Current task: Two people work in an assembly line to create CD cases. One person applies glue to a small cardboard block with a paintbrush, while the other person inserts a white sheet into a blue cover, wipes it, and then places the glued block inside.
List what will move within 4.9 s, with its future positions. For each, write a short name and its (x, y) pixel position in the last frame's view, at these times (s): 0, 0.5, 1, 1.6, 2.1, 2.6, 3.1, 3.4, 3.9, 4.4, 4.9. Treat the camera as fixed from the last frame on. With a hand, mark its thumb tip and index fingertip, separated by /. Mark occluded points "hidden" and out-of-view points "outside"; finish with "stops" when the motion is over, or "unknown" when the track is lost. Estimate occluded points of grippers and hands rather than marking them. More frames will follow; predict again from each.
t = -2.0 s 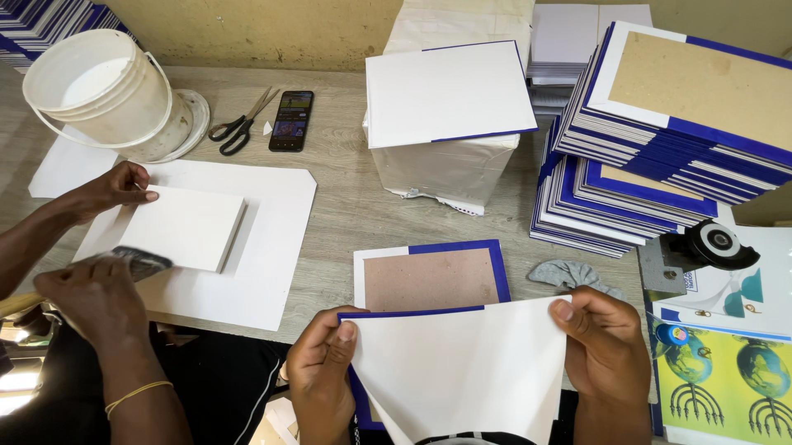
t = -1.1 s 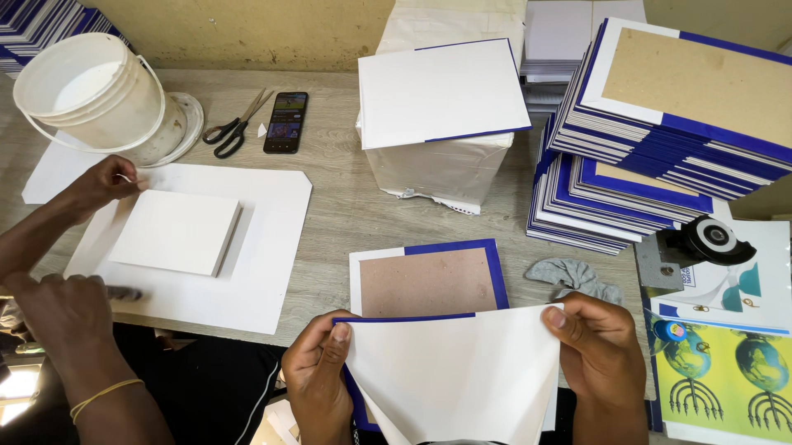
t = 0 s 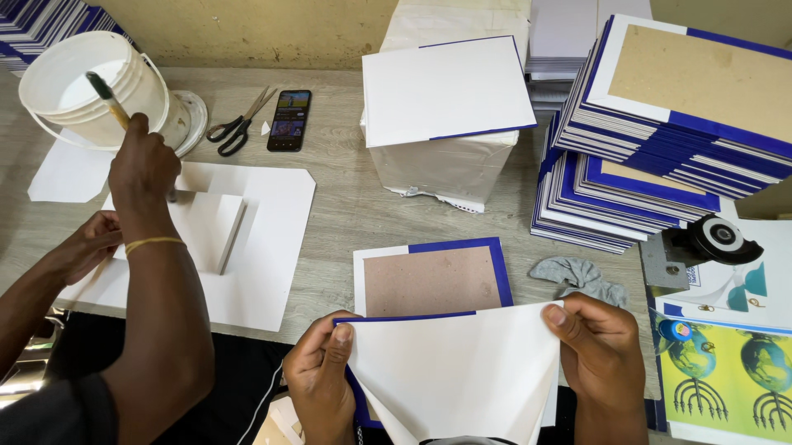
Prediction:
blue and white cover with white lining: (450, 370) (443, 332) (455, 280) (461, 267) (457, 268) (450, 271) (437, 275) (427, 297) (428, 299) (423, 300) (438, 311)
grey cloth: (575, 277) (575, 277) (575, 277) (575, 277) (575, 277) (575, 277) (575, 277) (576, 279) (502, 336) (487, 288) (595, 292)
left hand: (344, 332)/(361, 332) (358, 320)/(364, 303) (390, 327)/(383, 283) (386, 323)/(387, 338) (379, 321)/(385, 351) (371, 323)/(382, 347) (353, 323)/(373, 336) (324, 334)/(326, 319) (502, 385)/(476, 307) (495, 367)/(473, 305) (501, 382)/(514, 335)
right hand: (552, 316)/(548, 339) (528, 326)/(522, 313) (549, 313)/(535, 312) (536, 318)/(530, 310) (535, 320)/(527, 302) (529, 324)/(519, 306) (521, 323)/(508, 301) (559, 316)/(575, 291) (496, 336)/(506, 346) (491, 264)/(508, 292) (657, 287)/(659, 313)

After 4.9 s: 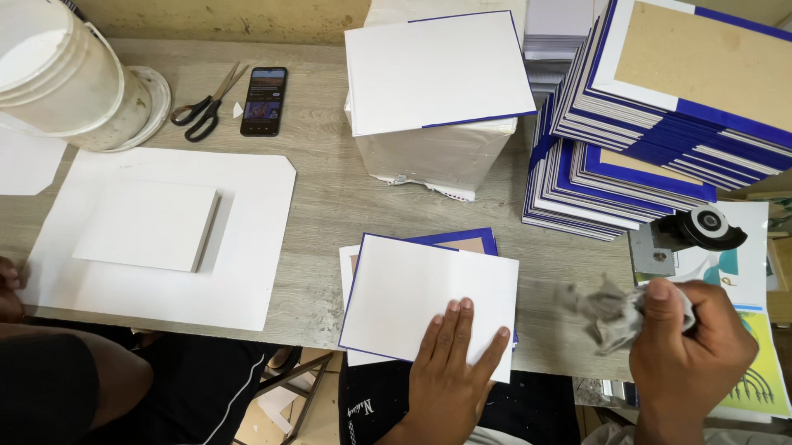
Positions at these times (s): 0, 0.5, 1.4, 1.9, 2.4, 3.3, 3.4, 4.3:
blue and white cover with white lining: (428, 307) (431, 309) (436, 308) (438, 310) (428, 289) stops
grey cloth: (616, 314) (446, 252) (328, 279) (355, 275) (441, 366) (356, 311) (391, 318) (575, 272)
left hand: (494, 380)/(510, 335) (486, 375)/(505, 358) (483, 378)/(503, 362) (479, 382)/(505, 358) (461, 368)/(434, 299) (360, 290)/(353, 257) (360, 289)/(352, 256) (364, 237)/(370, 240)
right hand: (659, 288)/(657, 313) (442, 264)/(433, 257) (363, 299)/(374, 299) (370, 289)/(373, 294) (519, 289)/(508, 275) (378, 361)/(386, 360) (408, 366)/(414, 364) (519, 267)/(522, 277)

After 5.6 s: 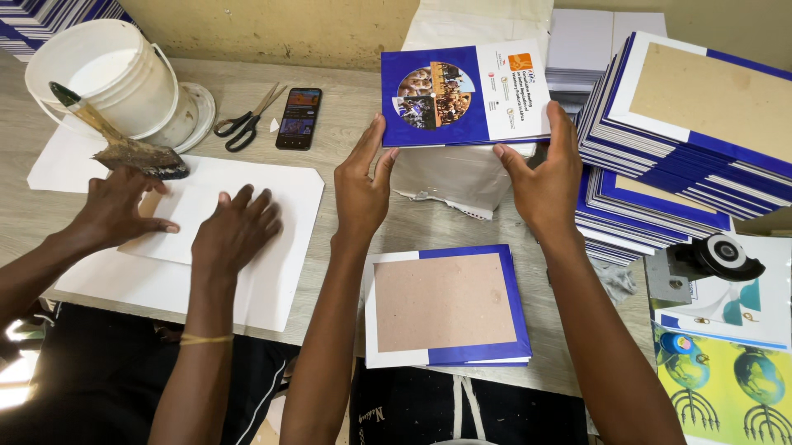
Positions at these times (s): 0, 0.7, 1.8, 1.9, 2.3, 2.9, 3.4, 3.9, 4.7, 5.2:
left hand: (398, 156)/(384, 123) (360, 309)/(348, 274) (412, 372)/(358, 305) (412, 372)/(357, 305) (415, 373)/(360, 305) (354, 306)/(370, 264) (339, 323)/(359, 271) (350, 329)/(364, 272) (356, 329)/(367, 278) (370, 321)/(364, 278)
right hand: (499, 153)/(555, 114) (514, 305)/(519, 271) (481, 374)/(527, 315) (479, 375)/(528, 316) (481, 381)/(532, 323) (545, 287)/(509, 252) (547, 296)/(528, 260) (536, 309)/(522, 264) (540, 308)/(517, 265) (520, 307)/(519, 266)

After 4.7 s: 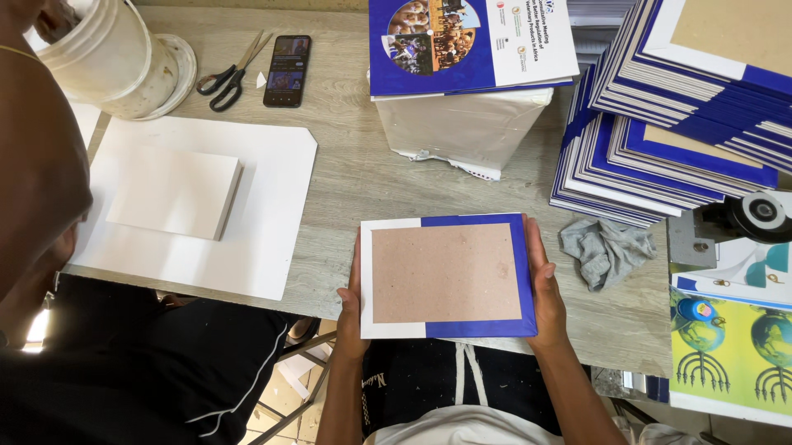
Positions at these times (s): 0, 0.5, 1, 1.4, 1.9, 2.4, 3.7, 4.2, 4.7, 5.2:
left hand: (349, 296)/(363, 241) (366, 287)/(360, 241) (357, 293)/(363, 250) (339, 293)/(362, 250) (367, 260)/(372, 228) (360, 278)/(368, 245) (351, 279)/(364, 241) (353, 280)/(365, 242) (354, 272)/(367, 241) (349, 272)/(369, 238)
right hand: (550, 271)/(526, 225) (528, 270)/(529, 226) (532, 264)/(529, 226) (557, 184)/(532, 173) (536, 264)/(513, 233) (531, 271)/(510, 236) (537, 260)/(515, 229) stops

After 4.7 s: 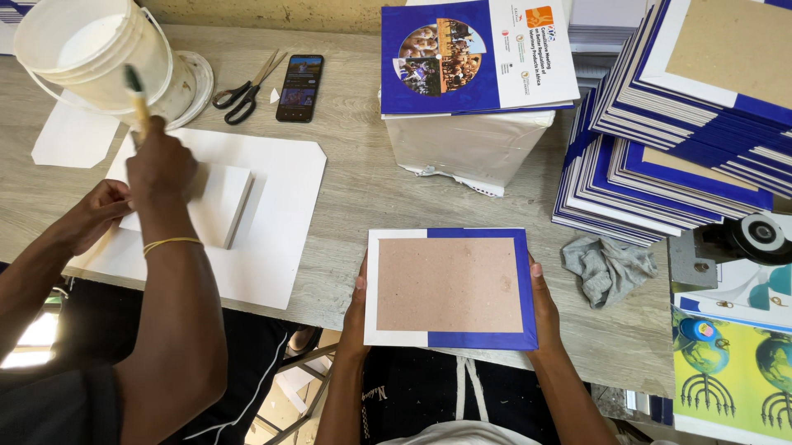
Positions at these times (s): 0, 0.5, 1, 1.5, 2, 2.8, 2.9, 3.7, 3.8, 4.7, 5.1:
stack of blue and white cardboard covers: (449, 287) (448, 285) (449, 288) (438, 306) (457, 283) (457, 291) (457, 289) (459, 294) (459, 295) (467, 289) (460, 286)
left hand: (360, 282)/(373, 252) (356, 282)/(375, 250) (361, 280)/(369, 243) (377, 278)/(377, 240) (390, 282)/(376, 244) (396, 288)/(379, 249) (394, 288)/(380, 249) (395, 290)/(385, 249) (383, 276)/(375, 242) (386, 256)/(386, 231) (377, 325)/(370, 289)
right hand: (539, 273)/(520, 246) (540, 272)/(517, 244) (538, 276)/(524, 239) (519, 311)/(533, 274) (530, 263)/(524, 226) (515, 300)/(530, 260) (514, 297)/(530, 258) (517, 232)/(522, 258) (516, 233)/(516, 249) (535, 328)/(540, 288) (536, 329)/(542, 289)

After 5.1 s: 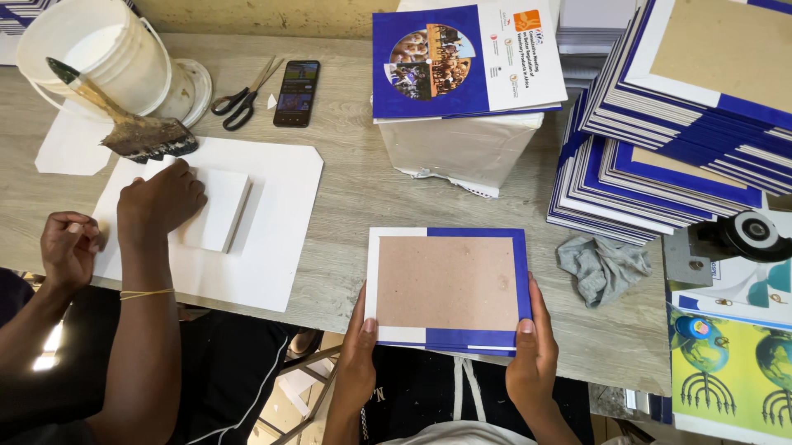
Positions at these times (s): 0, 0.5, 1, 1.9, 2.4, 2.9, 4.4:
white paper sheet: (142, 185) (142, 185) (142, 185) (350, 226) (396, 412) (429, 345) (448, 330)
left hand: (371, 327)/(365, 291) (370, 342)/(369, 291) (346, 307)/(362, 287) (330, 202)/(331, 205) (212, 170)/(212, 174) (375, 312)/(368, 316) (370, 282)/(367, 266)
right hand: (529, 329)/(534, 290) (529, 330)/(534, 289) (529, 330)/(533, 289) (573, 333)/(567, 298) (449, 393)/(451, 371) (529, 336)/(532, 341) (538, 279)/(540, 279)

